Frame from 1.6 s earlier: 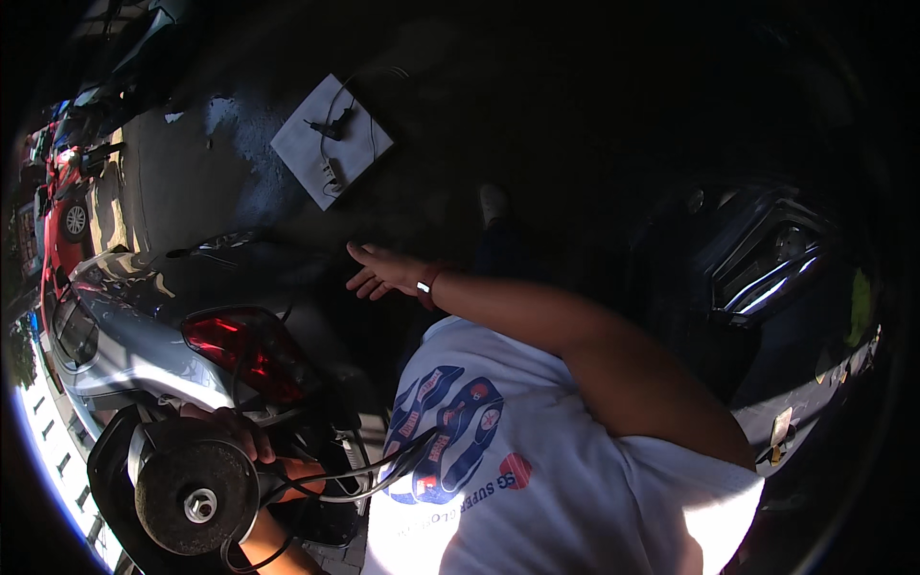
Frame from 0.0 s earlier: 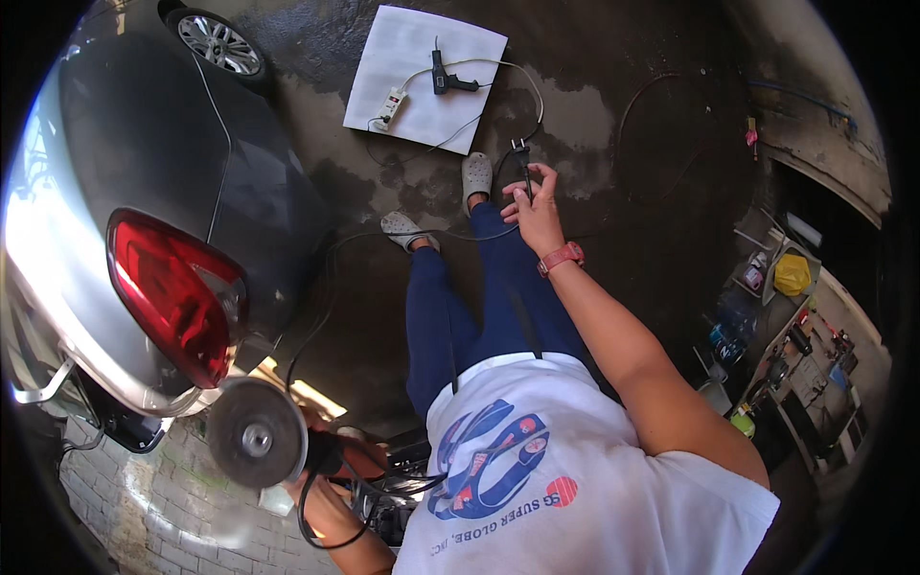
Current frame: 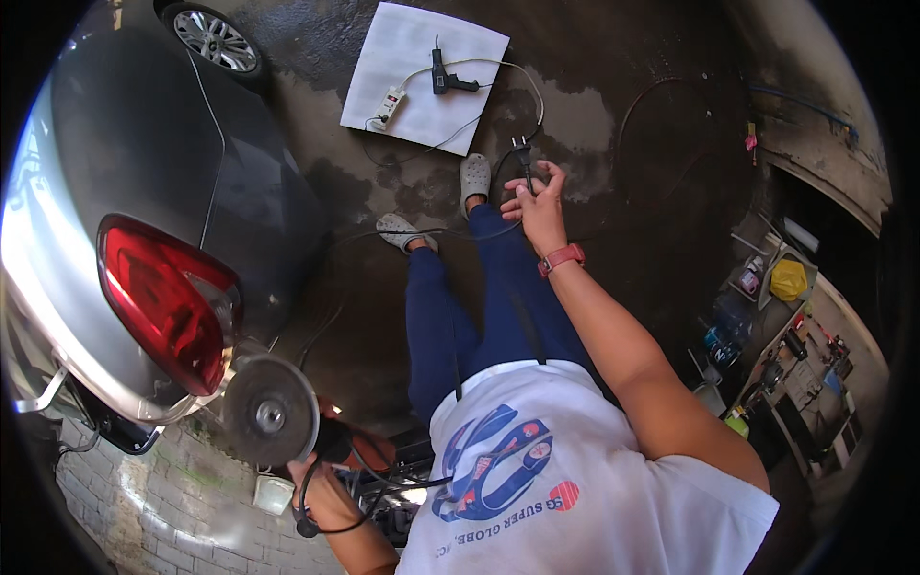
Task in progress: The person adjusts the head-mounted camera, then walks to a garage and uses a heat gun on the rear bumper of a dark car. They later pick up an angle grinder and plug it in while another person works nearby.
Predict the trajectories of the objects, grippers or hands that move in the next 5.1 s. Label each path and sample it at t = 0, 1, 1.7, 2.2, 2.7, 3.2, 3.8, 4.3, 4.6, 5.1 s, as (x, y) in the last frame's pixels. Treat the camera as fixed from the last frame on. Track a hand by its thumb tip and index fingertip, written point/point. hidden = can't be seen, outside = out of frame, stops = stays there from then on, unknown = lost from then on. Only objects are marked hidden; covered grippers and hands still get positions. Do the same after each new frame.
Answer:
orange and black angle grinder: (305, 431) (423, 259) (418, 256) stops
black heat gun: (444, 78) (442, 97) (412, 109) stops
black grinder plug and cord: (523, 152) hidden (380, 107) (372, 116) (370, 118) (371, 116) (381, 127) stops
left hand: (311, 458)/(294, 399) (419, 260)/(431, 256) (412, 257)/(425, 253) stops
right hand: (522, 185)/(533, 166) (458, 110)/(468, 97) (383, 120)/(391, 113) stops

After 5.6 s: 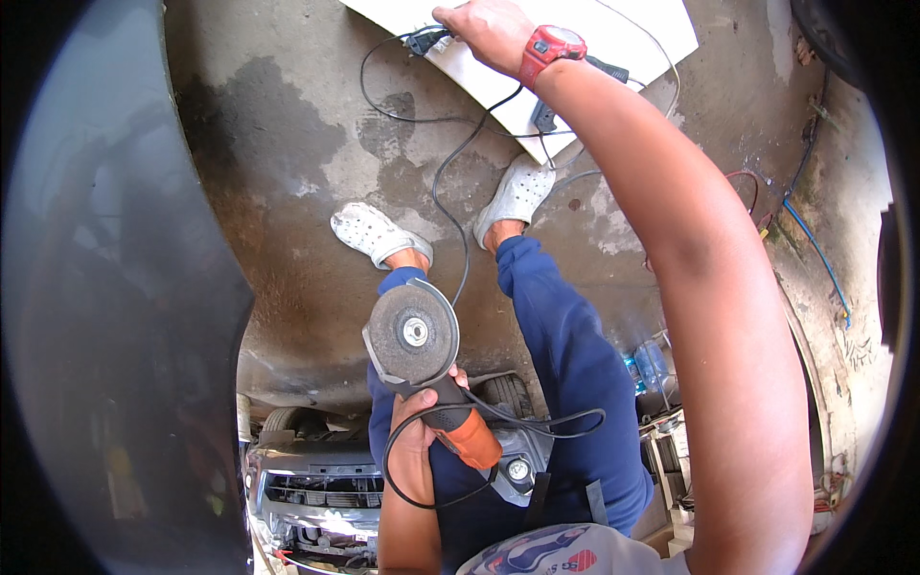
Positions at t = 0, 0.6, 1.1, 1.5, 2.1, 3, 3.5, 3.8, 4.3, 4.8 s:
orange and black angle grinder: (437, 382) (432, 384) (440, 384) (440, 385) (442, 383) (440, 384) (438, 379) (430, 399) (375, 509) (345, 543)
white power strip: (436, 43) (436, 43) (436, 43) (436, 43) (436, 43) (436, 43) (460, 20) (670, 38) (682, 451) outside
black grinder plug and cord: (423, 42) (679, 48) (402, 17) (476, 49) (455, 34) (446, 34) (460, 23) (643, 47) (650, 473) (487, 557)
left hand: (431, 394)/(445, 359) (424, 397)/(445, 359) (435, 395)/(448, 357) (432, 396)/(450, 355) (434, 394)/(451, 357) (441, 395)/(451, 359) (435, 391)/(448, 359) (422, 399)/(438, 377) (363, 515)/(381, 485) (334, 550)/(340, 527)
right hand: (456, 27)/(451, 21) (692, 62)/(684, 60) (428, 9)/(436, 7) (498, 64)/(502, 55) (469, 29)/(476, 37) (456, 25)/(465, 24) (472, 18)/(490, 16) (668, 74)/(650, 64) (664, 461)/(666, 445) (489, 561)/(481, 549)

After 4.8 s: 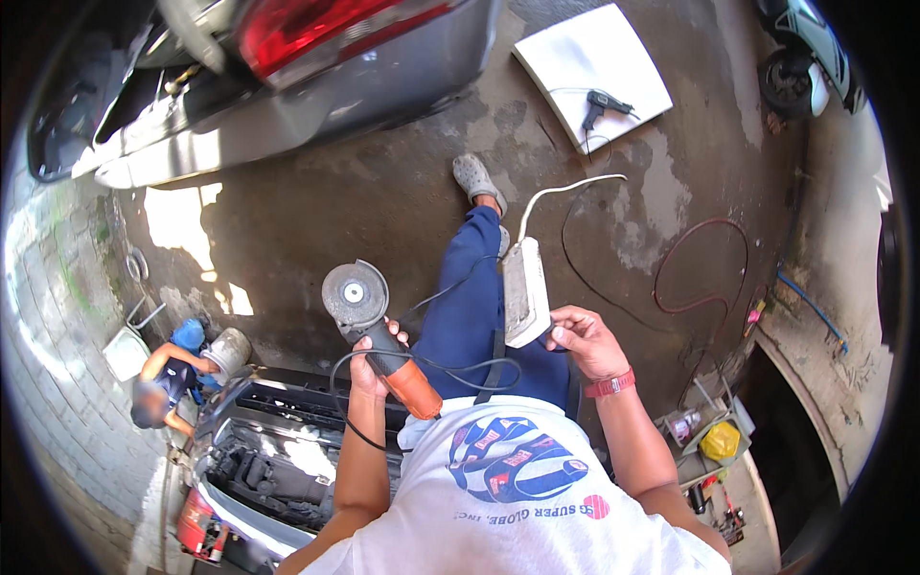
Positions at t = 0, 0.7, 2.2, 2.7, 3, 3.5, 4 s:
orange and black angle grinder: (378, 341) (265, 379) (146, 326) (85, 331) (71, 324) (78, 260) (60, 236)
white power strip: (525, 292) (309, 207) (259, 167) stops
black grinder plug and cord: (552, 333) (350, 213) hidden hidden hidden hidden hidden
left hand: (364, 338)/(385, 319) (255, 387)/(269, 365) (141, 326)/(150, 317) (85, 328)/(89, 319) (76, 348)/(74, 328) (72, 301)/(75, 287) (61, 242)/(70, 229)
right hand: (555, 332)/(547, 320) (354, 215)/(355, 215) (188, 233)/(198, 219) (94, 343)/(75, 324) (89, 338)/(74, 318) (88, 284)/(80, 259) (67, 256)/(62, 233)

